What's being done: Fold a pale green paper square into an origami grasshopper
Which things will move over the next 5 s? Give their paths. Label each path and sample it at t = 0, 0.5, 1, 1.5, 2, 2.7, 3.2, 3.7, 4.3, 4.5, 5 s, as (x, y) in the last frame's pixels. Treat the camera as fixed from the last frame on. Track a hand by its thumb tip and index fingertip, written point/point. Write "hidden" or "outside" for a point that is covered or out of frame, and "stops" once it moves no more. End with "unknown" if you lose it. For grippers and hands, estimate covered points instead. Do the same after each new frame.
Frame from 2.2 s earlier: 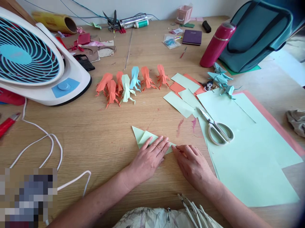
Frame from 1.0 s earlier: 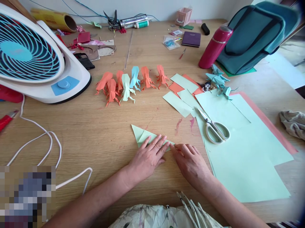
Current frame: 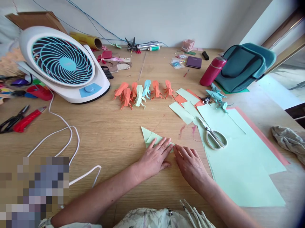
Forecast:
folded pale green paper: (153, 139) (153, 139) (154, 140) (154, 139) (159, 144) (160, 143) (158, 142) (157, 141) (154, 137) (149, 132) (152, 142)
left hand: (171, 164)/(173, 145) (170, 165)/(172, 145) (167, 166)/(168, 145) (166, 167)/(168, 145) (158, 165)/(159, 143) (159, 149)/(157, 141) (162, 157)/(162, 139) (162, 159)/(164, 141) (155, 143)/(147, 124) (148, 136)/(142, 124) (152, 142)/(150, 143)
right hand: (179, 158)/(172, 150) (178, 158)/(172, 152) (178, 156)/(173, 150) (178, 157)/(172, 150) (178, 157)/(173, 152) (176, 158)/(172, 148) (168, 155)/(168, 144) (166, 151)/(168, 148) (166, 141)/(170, 145) (163, 139)/(167, 142) (158, 151)/(166, 155)

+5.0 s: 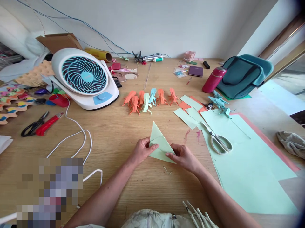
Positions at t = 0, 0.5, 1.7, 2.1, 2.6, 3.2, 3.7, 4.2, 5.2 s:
folded pale green paper: (159, 145) (161, 148) (155, 142) (155, 142) (155, 143) (154, 142) (154, 142) (161, 150) (166, 158)
left hand: (160, 146)/(158, 147) (159, 145)/(156, 149) (155, 144)/(156, 144) (153, 141)/(153, 143) (150, 138)/(147, 142) (148, 136)/(145, 140) (148, 136)/(143, 141) (155, 142)/(151, 146) (161, 147)/(157, 153)
right hand: (166, 154)/(174, 158) (167, 158)/(173, 161) (168, 158)/(175, 164) (168, 160)/(179, 163) (169, 163)/(181, 164) (171, 163)/(179, 165) (172, 162)/(181, 163) (172, 158)/(176, 162) (171, 155)/(180, 162)

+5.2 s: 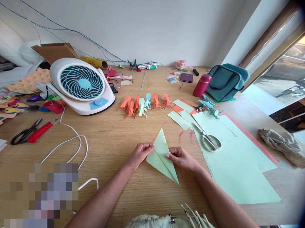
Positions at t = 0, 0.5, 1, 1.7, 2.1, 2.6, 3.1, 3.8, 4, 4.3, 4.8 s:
folded pale green paper: (162, 157) (153, 165) (160, 157) (159, 160) (161, 159) (159, 154) (161, 155) stops
left hand: (156, 147)/(153, 154) (162, 150)/(161, 159) (161, 150)/(163, 153) (162, 152)/(158, 152) (162, 153)/(160, 151) (158, 148)/(155, 140) (161, 151)/(157, 150) (159, 151)/(156, 154) (159, 151)/(156, 153) stops
right hand: (166, 154)/(174, 161) (164, 154)/(160, 149) (170, 146)/(170, 149) (162, 154)/(160, 144) (164, 150)/(162, 144) (165, 150)/(162, 141) (163, 151)/(164, 149) (165, 149)/(167, 151) (165, 150)/(166, 150) stops

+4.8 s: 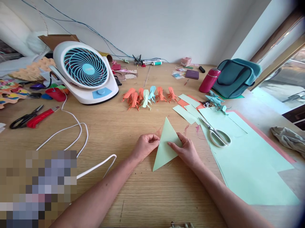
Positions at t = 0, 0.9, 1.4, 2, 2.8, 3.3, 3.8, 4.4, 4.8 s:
folded pale green paper: (167, 145) (167, 146) (167, 145) (165, 148) (161, 152) (165, 141) (169, 139) (162, 134) (164, 134)
left hand: (161, 142)/(160, 143) (161, 142)/(160, 144) (161, 141)/(159, 142) (163, 142)/(164, 143) (162, 135)/(167, 142) (162, 136)/(160, 133) (167, 141)/(165, 135) (163, 139)/(161, 135) (166, 141)/(166, 136)
right hand: (168, 142)/(169, 141) (170, 142)/(170, 141) (171, 142)/(171, 146) (172, 144)/(167, 143) (177, 149)/(164, 147) (174, 141)/(173, 137) (170, 145)/(172, 149) (179, 141)/(172, 138) (176, 141)/(175, 146)

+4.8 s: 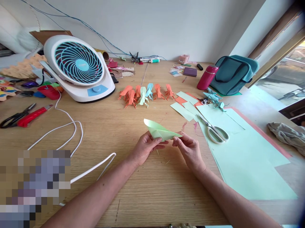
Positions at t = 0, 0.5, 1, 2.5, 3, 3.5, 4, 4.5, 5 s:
folded pale green paper: (161, 131) (161, 134) (162, 135) (162, 136) (163, 161) (162, 168) (163, 162) stops
left hand: (163, 138)/(163, 133) (167, 142)/(170, 139) (164, 142)/(168, 138) (167, 144)/(168, 136) (155, 131)/(165, 143) (169, 158)/(159, 158) (168, 152)/(157, 152) stops
right hand: (173, 137)/(172, 143) (175, 135)/(175, 145) (175, 134)/(175, 146) (176, 134)/(176, 145) (172, 149)/(178, 155) (167, 155)/(180, 159) (168, 145)/(169, 150) stops

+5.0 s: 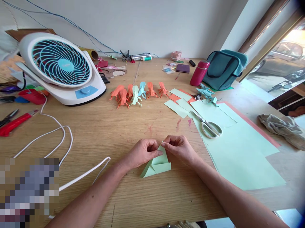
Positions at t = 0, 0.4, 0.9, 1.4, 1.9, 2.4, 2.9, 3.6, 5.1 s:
folded pale green paper: (158, 163) (158, 164) (159, 164) (159, 155) (156, 144) (159, 149) (158, 152) (159, 154) (164, 136)
left hand: (163, 153)/(152, 153) (163, 153)/(152, 154) (164, 152)/(156, 154) (162, 143)/(155, 149) (155, 136)/(149, 143) (158, 139)/(152, 146) (155, 136)/(151, 143) (156, 137)/(151, 143) (154, 134)/(150, 139)
right hand: (160, 144)/(165, 149) (160, 144)/(166, 150) (161, 144)/(166, 149) (164, 137)/(164, 149) (162, 142)/(163, 149) (163, 142)/(163, 149) (161, 144)/(163, 152) (162, 145)/(164, 153) (179, 134)/(172, 126)

